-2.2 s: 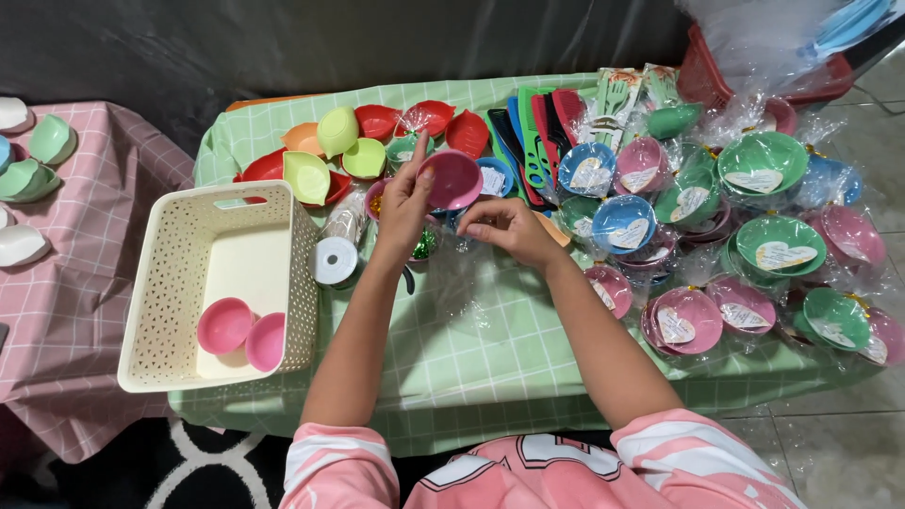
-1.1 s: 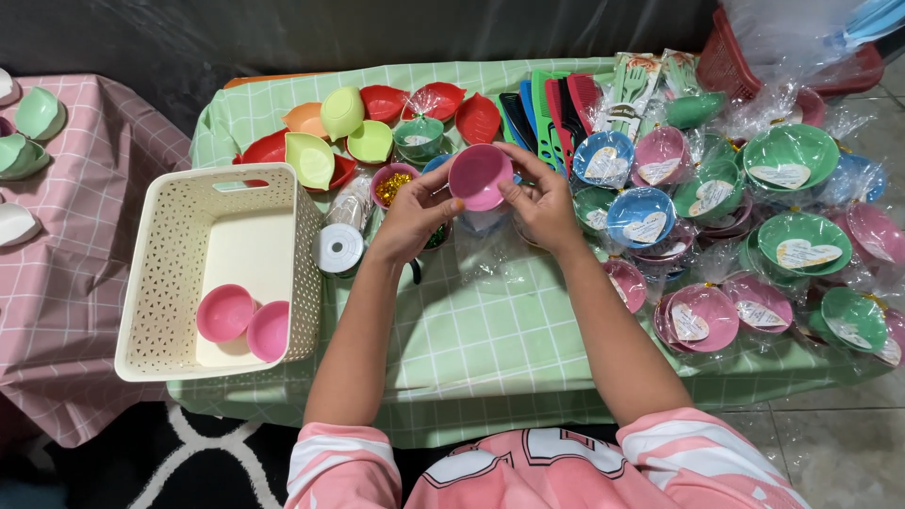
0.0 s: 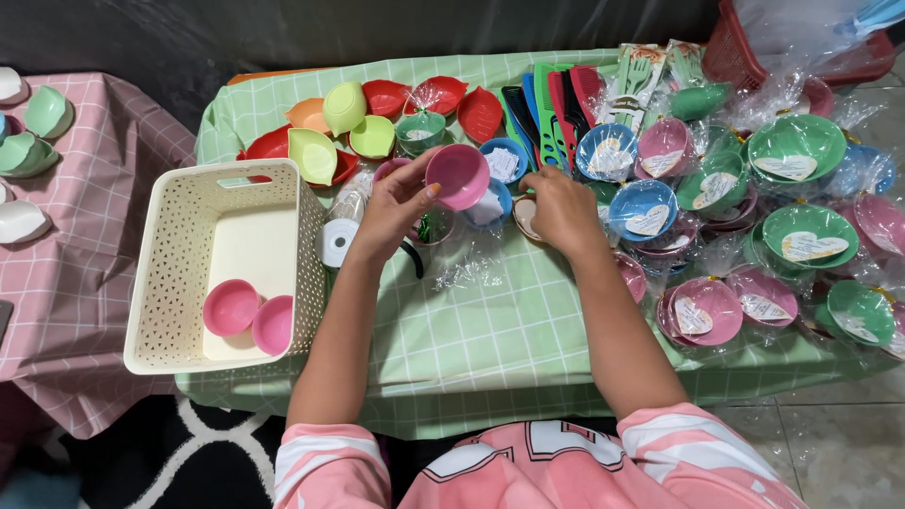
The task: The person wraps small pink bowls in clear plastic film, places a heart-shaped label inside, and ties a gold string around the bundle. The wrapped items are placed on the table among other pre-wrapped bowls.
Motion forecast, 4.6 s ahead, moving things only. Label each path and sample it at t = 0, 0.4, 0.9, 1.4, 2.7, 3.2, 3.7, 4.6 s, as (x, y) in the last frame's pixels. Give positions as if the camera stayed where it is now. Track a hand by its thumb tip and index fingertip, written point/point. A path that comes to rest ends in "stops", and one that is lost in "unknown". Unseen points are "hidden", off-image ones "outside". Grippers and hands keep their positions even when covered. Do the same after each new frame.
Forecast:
small pink bowl: (457, 177) (454, 184) (465, 190) (466, 192) (477, 205) (478, 200) (473, 205) (454, 217)
clear plastic wrapping film: (464, 252) (469, 255) (478, 260) (479, 261) (482, 271) (481, 269) (477, 267) (453, 264)
heart-shaped paper label: (526, 215) (526, 215) (520, 205) (521, 204) (468, 200) (470, 194) (468, 196) (457, 212)
left hand: (440, 188)/(435, 148) (438, 195)/(434, 159) (448, 202)/(445, 164) (448, 203)/(445, 165) (468, 213)/(466, 175) (453, 201)/(459, 175) (445, 194)/(455, 181) (438, 190)/(442, 188)
right hand: (542, 214)/(525, 193) (528, 194)/(527, 180) (522, 222)/(527, 193) (528, 209)/(537, 207) (490, 192)/(474, 195) (487, 188)/(481, 163) (493, 174)/(474, 164) (488, 179)/(485, 187)

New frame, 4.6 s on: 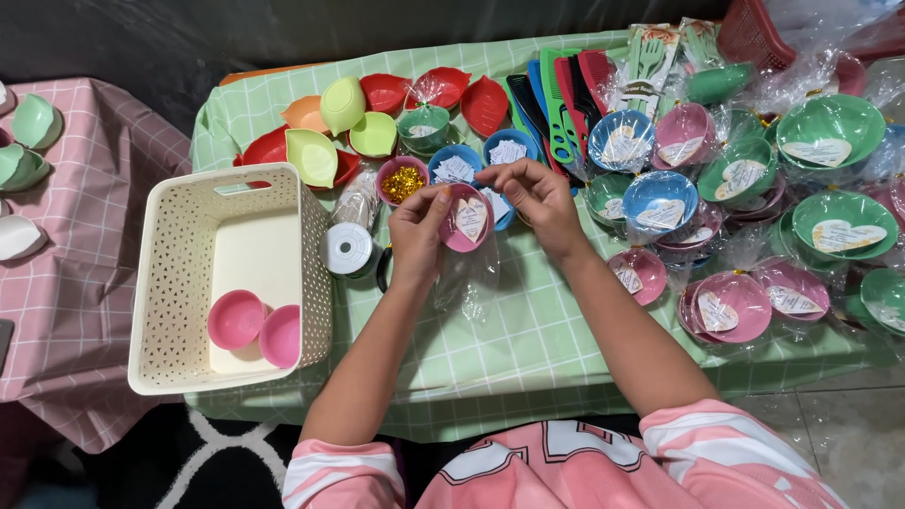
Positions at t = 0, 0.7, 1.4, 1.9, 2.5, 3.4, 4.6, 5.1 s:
small pink bowl: (464, 218) (487, 237) (473, 258) (483, 260) (491, 254) (477, 266) (476, 228) (370, 188)
clear plastic wrapping film: (465, 269) (511, 265) (480, 254) (485, 256) (488, 232) (479, 263) (476, 224) (364, 185)
heart-shaped paper label: (471, 218) (492, 237) (477, 254) (485, 258) (489, 252) (476, 270) hidden hidden
left hand: (446, 191)/(450, 188) (456, 196)/(454, 209) (445, 188)/(446, 203) (449, 191)/(450, 199) (488, 208)/(497, 202) (473, 209)/(451, 224) (491, 209)/(470, 172) (367, 169)/(371, 155)
right hand: (501, 179)/(498, 188) (502, 185)/(509, 187) (478, 236)/(467, 204) (470, 216)/(469, 216) (496, 194)/(509, 184) (458, 253)/(449, 200) (488, 191)/(470, 197) (529, 133)/(512, 142)

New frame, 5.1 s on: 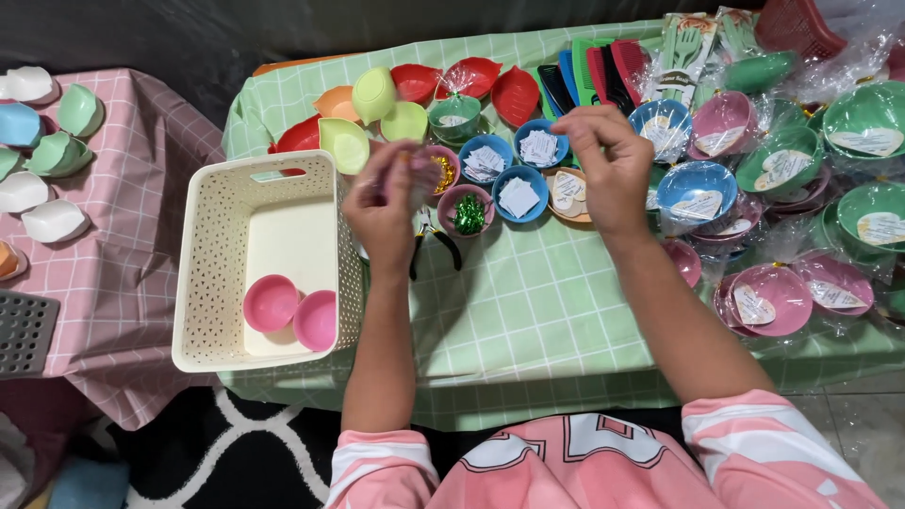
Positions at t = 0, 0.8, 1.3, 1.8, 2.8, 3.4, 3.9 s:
small pink bowl: (407, 175) (387, 179) (392, 178) stops
clear plastic wrapping film: (402, 173) (374, 173) (379, 174) stops
left hand: (405, 156)/(409, 142) (363, 149)/(368, 144) (370, 150)/(372, 144) stops
right hand: (568, 120)/(550, 129) (424, 148)/(428, 156) (440, 153)/(430, 155) (437, 164)/(425, 162) (441, 163)/(436, 165) (440, 159)/(434, 156) (435, 160)/(428, 157)

